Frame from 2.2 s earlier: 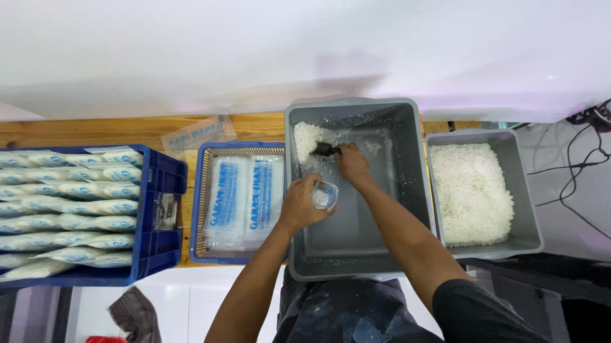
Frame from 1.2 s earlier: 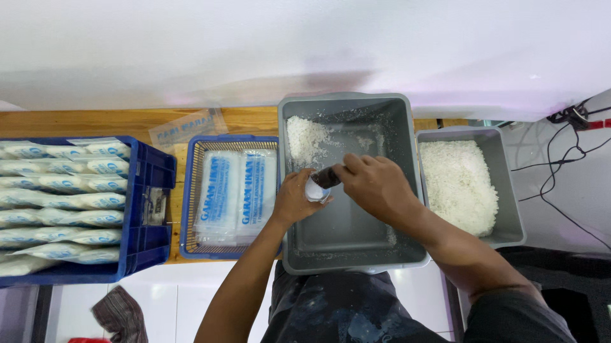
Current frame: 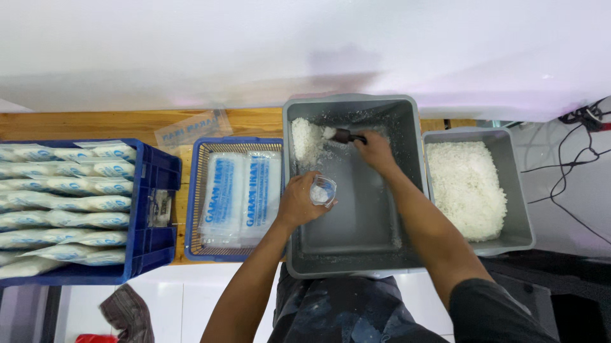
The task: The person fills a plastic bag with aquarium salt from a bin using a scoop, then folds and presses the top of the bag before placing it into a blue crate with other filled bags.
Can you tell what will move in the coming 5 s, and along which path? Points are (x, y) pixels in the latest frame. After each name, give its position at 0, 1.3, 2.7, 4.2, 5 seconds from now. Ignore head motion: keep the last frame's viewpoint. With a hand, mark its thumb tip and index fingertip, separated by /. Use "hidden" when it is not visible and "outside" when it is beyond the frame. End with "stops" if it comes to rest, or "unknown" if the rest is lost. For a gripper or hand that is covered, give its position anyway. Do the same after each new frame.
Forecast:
small black scoop: (344, 136) (360, 152) (341, 177) (348, 137) (336, 181)
right hand: (355, 145)/(357, 138) (371, 162)/(375, 155) (358, 179)/(361, 172) (360, 143)/(361, 137) (356, 185)/(350, 181)

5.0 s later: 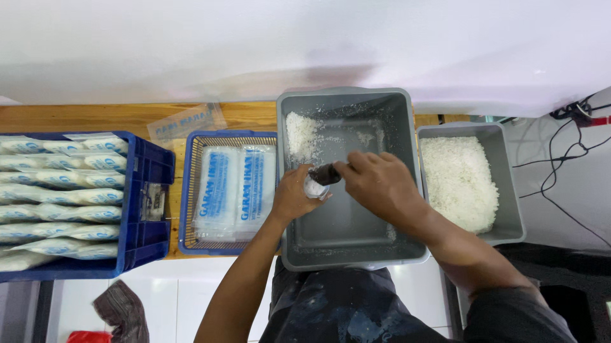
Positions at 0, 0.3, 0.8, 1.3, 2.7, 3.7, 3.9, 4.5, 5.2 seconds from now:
small black scoop: (327, 173) (351, 151) (303, 155) (335, 144) (327, 149) (352, 155) (341, 169) (350, 140) (318, 133)
right hand: (347, 177)/(342, 172) (364, 167)/(370, 166) (313, 167)/(320, 172) (348, 159)/(351, 155) (336, 164)/(344, 161) (373, 161)/(372, 150) (355, 173)/(360, 167) (369, 150)/(370, 143) (329, 142)/(330, 137)

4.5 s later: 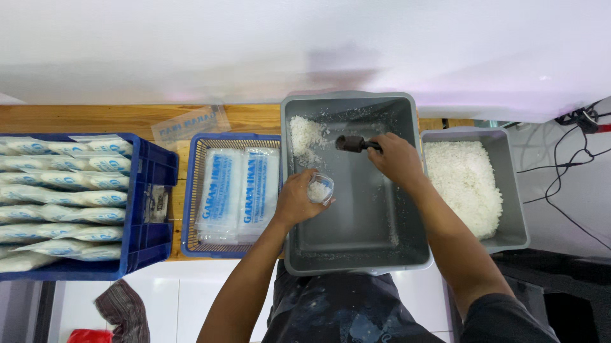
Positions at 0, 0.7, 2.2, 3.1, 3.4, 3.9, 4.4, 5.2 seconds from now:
small black scoop: (353, 144) (321, 136) (368, 184) (311, 155) (325, 154) (347, 179) (358, 168) (368, 192)
right hand: (372, 155)/(374, 147) (332, 146)/(333, 140) (384, 195)/(387, 191) (320, 167)/(323, 162) (340, 165)/(340, 160) (364, 181)/(369, 177) (381, 181)/(384, 173) (376, 225)/(371, 215)

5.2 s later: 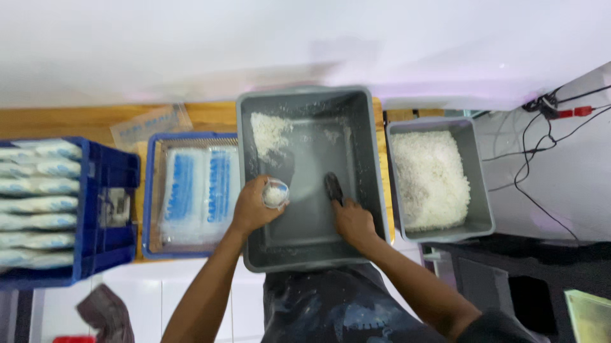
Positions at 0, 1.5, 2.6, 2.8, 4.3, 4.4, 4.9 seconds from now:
small black scoop: (333, 189) (356, 195) stops
clear plastic salt bag with blue print: (275, 194) (315, 195) (310, 184) (312, 189) (313, 202) (312, 203) (309, 210)
left hand: (287, 209)/(273, 188) (329, 212)/(318, 201) (320, 210)/(308, 185) (325, 215)/(318, 195) (316, 221)/(314, 207) (316, 224)/(314, 208) (315, 228)/(310, 215)
right hand: (341, 221)/(337, 211) (312, 238)/(321, 214) (314, 239)/(319, 225) (314, 244)/(319, 229) (318, 223)/(321, 208) (317, 222)/(320, 212) (328, 219)/(334, 218)

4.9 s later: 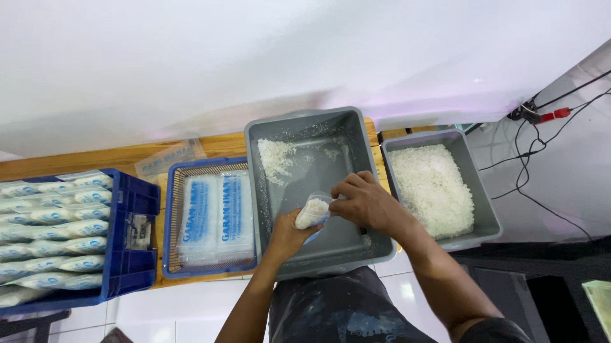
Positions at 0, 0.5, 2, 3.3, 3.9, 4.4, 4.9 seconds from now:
clear plastic salt bag with blue print: (314, 212) (301, 213) (308, 204) (312, 227) (317, 231) stops
left hand: (321, 232)/(316, 220) (313, 226)/(305, 212) (322, 222)/(316, 202) (314, 235)/(315, 226) (307, 237)/(305, 238) (298, 245)/(305, 245) (308, 238)/(306, 240)
right hand: (331, 216)/(337, 215) (346, 200)/(340, 188) (317, 239)/(326, 240) (322, 227)/(322, 226) (328, 233)/(337, 232) (327, 237)/(330, 236) (323, 236)/(324, 236)

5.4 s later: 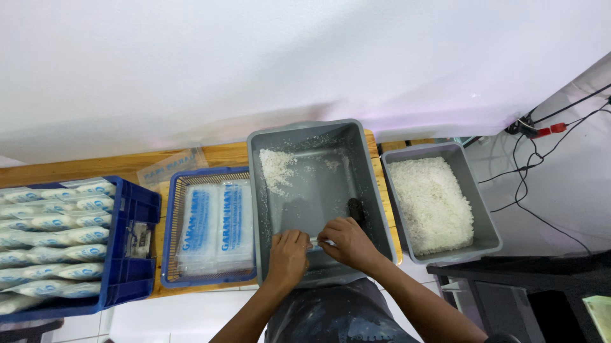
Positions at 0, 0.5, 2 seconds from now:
right hand: (322, 248)/(322, 247) (322, 248)/(323, 246) (334, 241)/(337, 246)

